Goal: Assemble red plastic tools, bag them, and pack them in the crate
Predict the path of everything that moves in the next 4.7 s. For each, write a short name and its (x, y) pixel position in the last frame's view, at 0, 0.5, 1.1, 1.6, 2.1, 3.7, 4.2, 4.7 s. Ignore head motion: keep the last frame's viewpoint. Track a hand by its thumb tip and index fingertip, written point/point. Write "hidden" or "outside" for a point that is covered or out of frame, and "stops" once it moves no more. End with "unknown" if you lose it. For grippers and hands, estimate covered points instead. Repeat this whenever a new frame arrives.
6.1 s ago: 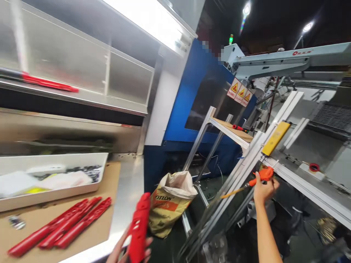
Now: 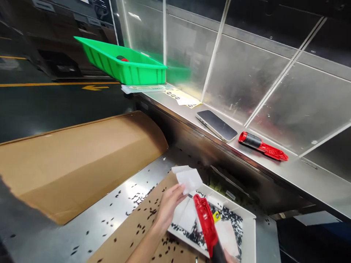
translucent white sleeve bag: (189, 180) (210, 198) outside outside hidden outside hidden hidden
left hand: (186, 183)/(189, 184) (208, 207)/(211, 194) outside outside unknown

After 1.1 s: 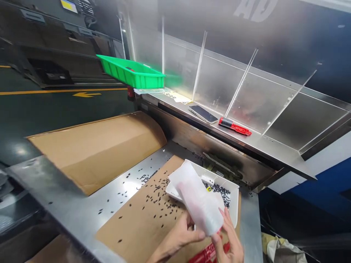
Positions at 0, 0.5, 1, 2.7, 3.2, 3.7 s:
red plastic tool with black grip: (208, 216) outside outside outside hidden hidden
translucent white sleeve bag: (196, 198) outside outside outside hidden hidden
left hand: (204, 238)/(207, 210) outside outside outside unknown
right hand: (213, 232)/(216, 217) outside outside unknown

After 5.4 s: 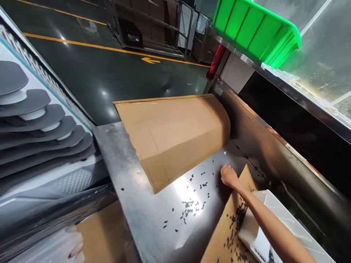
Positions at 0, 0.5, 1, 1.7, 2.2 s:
handful of black plastic bits: (193, 201) (189, 207) (187, 215) (184, 213) (180, 214)
right hand: (215, 177)/(217, 172) (203, 200)/(202, 195) (195, 228)/(192, 214) (190, 215)/(201, 199) outside/(154, 244)

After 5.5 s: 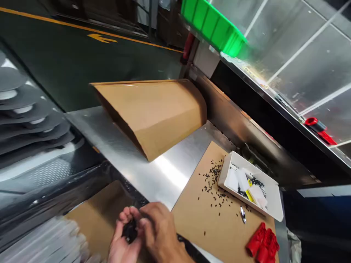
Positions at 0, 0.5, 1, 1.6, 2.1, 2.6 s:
handful of black plastic bits: (130, 229) (169, 246) (176, 234) (191, 218) (204, 262) outside
loose black plastic bits: (214, 181) (219, 193) (206, 197) (210, 209) (208, 212) (206, 217)
left hand: (124, 223)/(124, 212) (165, 234)/(166, 223) (169, 223)/(170, 208) (180, 207)/(183, 195) (186, 248)/(197, 238) (190, 258)/(197, 254)
right hand: (144, 221)/(140, 211) (206, 175)/(209, 169) (206, 164)/(207, 158) (237, 203)/(232, 195) (216, 202)/(214, 191) (211, 213)/(205, 202)

